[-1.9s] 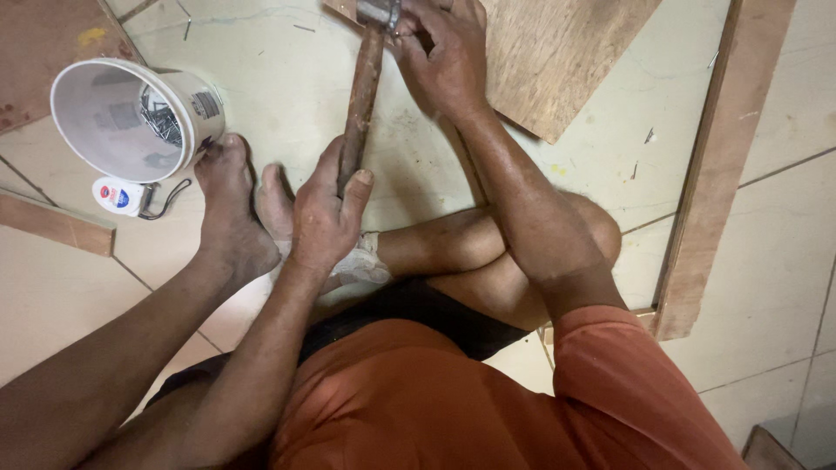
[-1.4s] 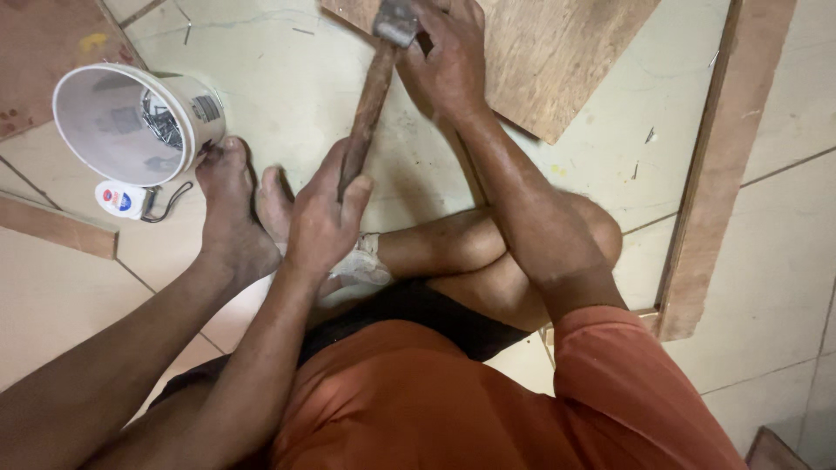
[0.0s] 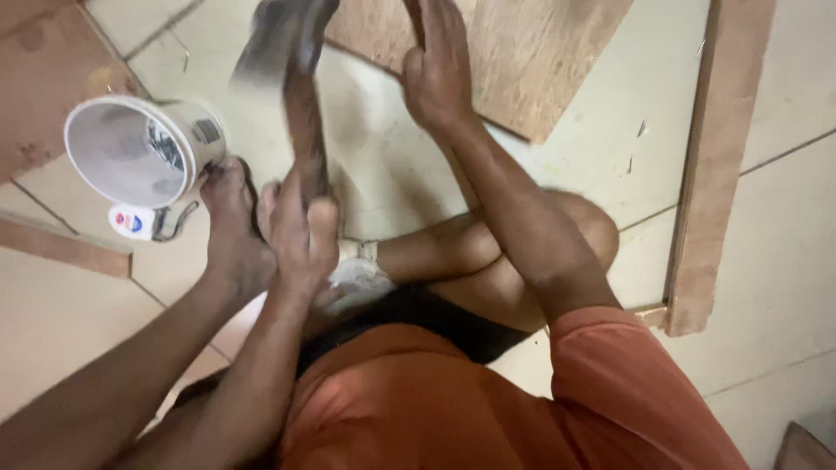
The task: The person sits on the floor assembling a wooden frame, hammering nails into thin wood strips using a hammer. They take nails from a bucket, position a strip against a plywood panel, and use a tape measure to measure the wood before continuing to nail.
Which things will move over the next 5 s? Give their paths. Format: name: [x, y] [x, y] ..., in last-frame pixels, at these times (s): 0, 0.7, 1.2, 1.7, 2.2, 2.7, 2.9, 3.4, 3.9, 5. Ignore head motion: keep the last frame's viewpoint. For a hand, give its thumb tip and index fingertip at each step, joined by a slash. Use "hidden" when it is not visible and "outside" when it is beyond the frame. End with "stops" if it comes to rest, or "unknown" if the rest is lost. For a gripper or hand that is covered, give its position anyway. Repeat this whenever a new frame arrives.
wooden-handled hammer: [304, 117] [353, 116] [321, 187] [317, 198] stops
left hand: [327, 208]/[309, 166] [347, 176]/[346, 160] [326, 217]/[315, 209] [214, 143]/[196, 129] [190, 132]/[180, 129] [105, 123]/[97, 125] [257, 158]/[260, 152] [368, 169]/[368, 163] [365, 169]/[369, 172] [367, 183]/[359, 167]
right hand: [424, 50]/outside [428, 54]/outside [375, 56]/[373, 15] [387, 51]/[380, 29] [473, 74]/[476, 42] [510, 33]/outside [491, 37]/[490, 7] [430, 86]/[427, 57] [373, 157]/[361, 139] [434, 70]/[442, 65]

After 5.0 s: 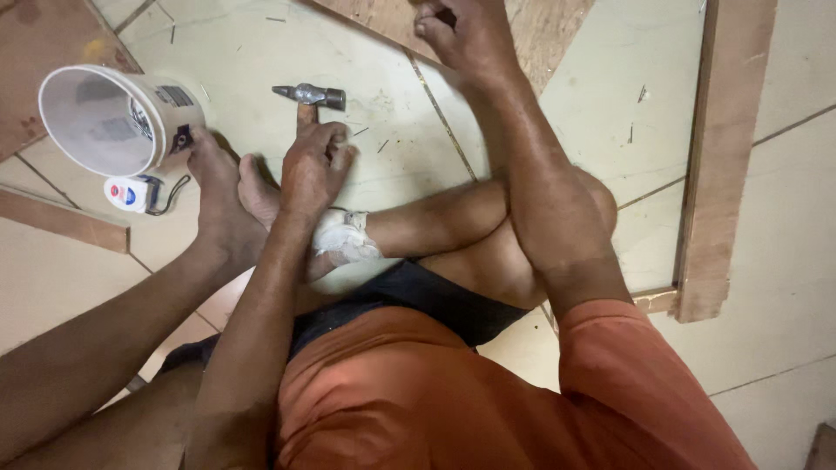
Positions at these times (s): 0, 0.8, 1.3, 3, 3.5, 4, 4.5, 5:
wooden-handled hammer: [307, 120] [307, 153] [340, 128] [357, 75] [343, 71] [344, 113] [259, 105] [250, 120]
large plywood panel: [516, 26] [516, 26] [516, 26] [516, 26] [516, 26] [516, 26] [516, 26] [530, 9]
left hand: [351, 149]/[343, 131] [318, 160]/[295, 133] [351, 186]/[326, 143] [352, 161]/[351, 137] [351, 168]/[356, 136] [206, 143]/[234, 145] [262, 157]/[245, 144] [355, 133]/[351, 125]
right hand: [417, 25]/[423, 19] [417, 36]/[411, 16] [413, 35]/[409, 7] unknown

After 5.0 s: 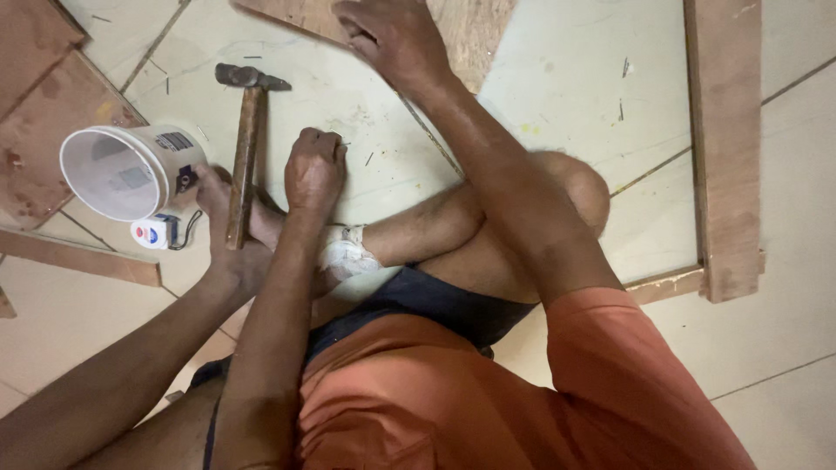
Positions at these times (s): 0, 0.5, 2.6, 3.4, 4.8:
wooden-handled hammer: [246, 151] [246, 151] [246, 151] [246, 151] [250, 130]
large plywood panel: [425, 20] hidden hidden [365, 34] [365, 34]
small metal nail: [346, 144] hidden hidden [311, 144] hidden
left hand: [342, 150]/[337, 143] [318, 141]/[323, 141] [340, 162]/[339, 165] [333, 146]/[341, 151] [258, 172]/[242, 163]
right hand: [345, 38]/[339, 10] [418, 64]/[424, 47] unknown

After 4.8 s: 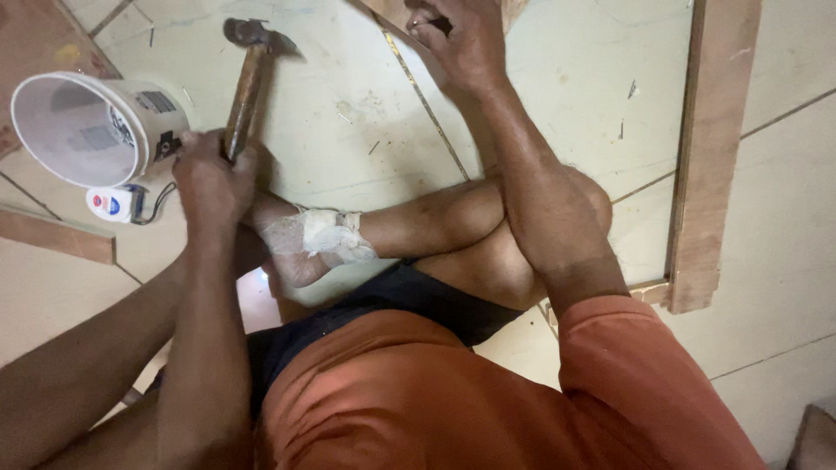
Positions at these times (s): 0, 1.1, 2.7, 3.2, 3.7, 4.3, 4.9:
wooden-handled hammer: [246, 99] [363, 112] [263, 117] stops
large plywood panel: [398, 13] [398, 13] [398, 13] [407, 24] [407, 30] [398, 56] [398, 56]
small metal nail: [374, 146] [374, 146] [374, 146] [374, 149] [379, 115] [386, 65] hidden
left hand: [252, 146]/[234, 134] [359, 175]/[355, 129] [266, 161]/[246, 158] [370, 156]/[365, 154] [369, 142]/[366, 143] [380, 77]/[377, 79] [301, 133]/[288, 108]
right hand: [413, 27]/[411, 9] [456, 6]/[451, 11] [430, 15]/outside outside [423, 27]/[410, 26] [387, 64]/[383, 48] [409, 52]/[417, 46]

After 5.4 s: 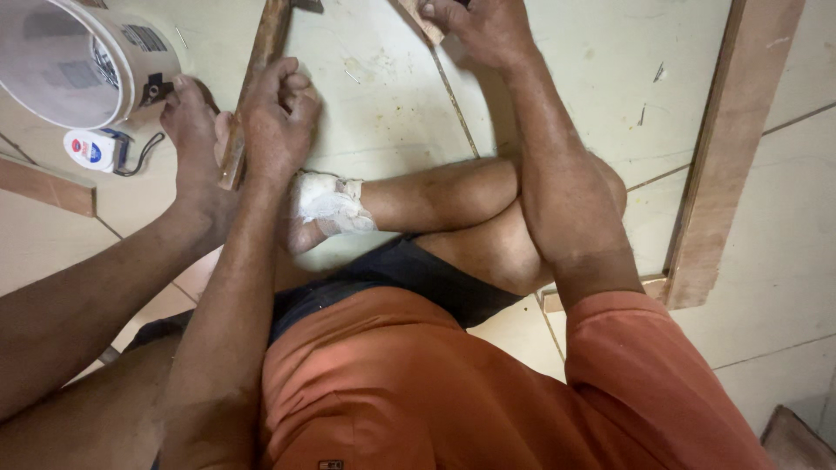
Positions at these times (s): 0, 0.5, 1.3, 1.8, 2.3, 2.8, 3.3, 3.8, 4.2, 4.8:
wooden-handled hammer: [259, 65] [264, 62] [378, 63] [361, 60] [365, 54] [353, 68] [313, 54] [224, 65] stops
large plywood panel: [418, 16] [418, 16] [418, 16] [418, 16] [418, 16] [418, 16] [418, 16] outside outside outside
left hand: [304, 93]/[291, 63] [269, 105]/[248, 68] [372, 127]/[357, 92] [357, 133]/[346, 88] [363, 142]/[334, 90] [355, 141]/[336, 95] [307, 112]/[305, 103] outside outside [463, 65]/[443, 75]
right hand: [424, 10]/[437, 3] [425, 10]/[429, 6] [419, 6]/outside [434, 4]/outside outside outside outside [440, 15]/[423, 13] outside outside

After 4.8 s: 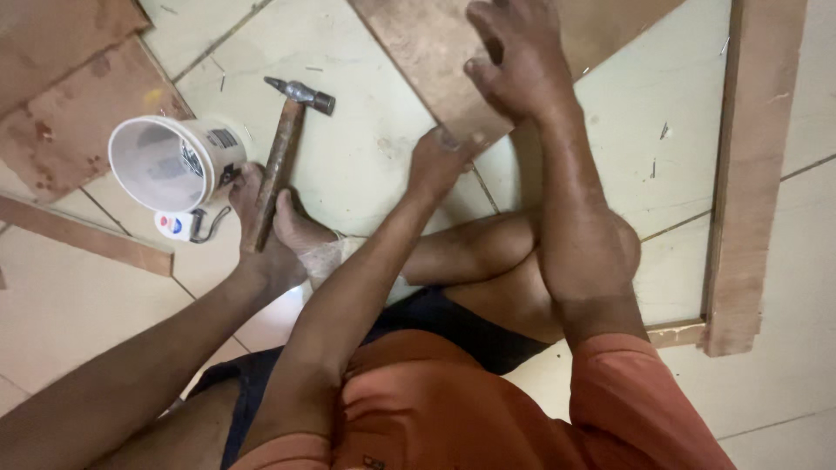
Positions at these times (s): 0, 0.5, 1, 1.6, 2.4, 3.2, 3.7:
large plywood panel: [483, 46] [538, 33] [533, 20] outside [518, 26] [525, 49] [519, 79]
left hand: [481, 139]/[464, 146] [535, 113]/[531, 115] [365, 41]/[365, 38] [376, 59]/[377, 62] [438, 102]/[442, 89] [382, 144]/[385, 143] [405, 153]/[405, 158]
right hand: [473, 68]/[480, 12] [454, 99]/[455, 19] [475, 67]/[442, 17] [496, 108]/[475, 76] [481, 134]/[498, 64] [501, 130]/[498, 75] [413, 164]/[404, 137]

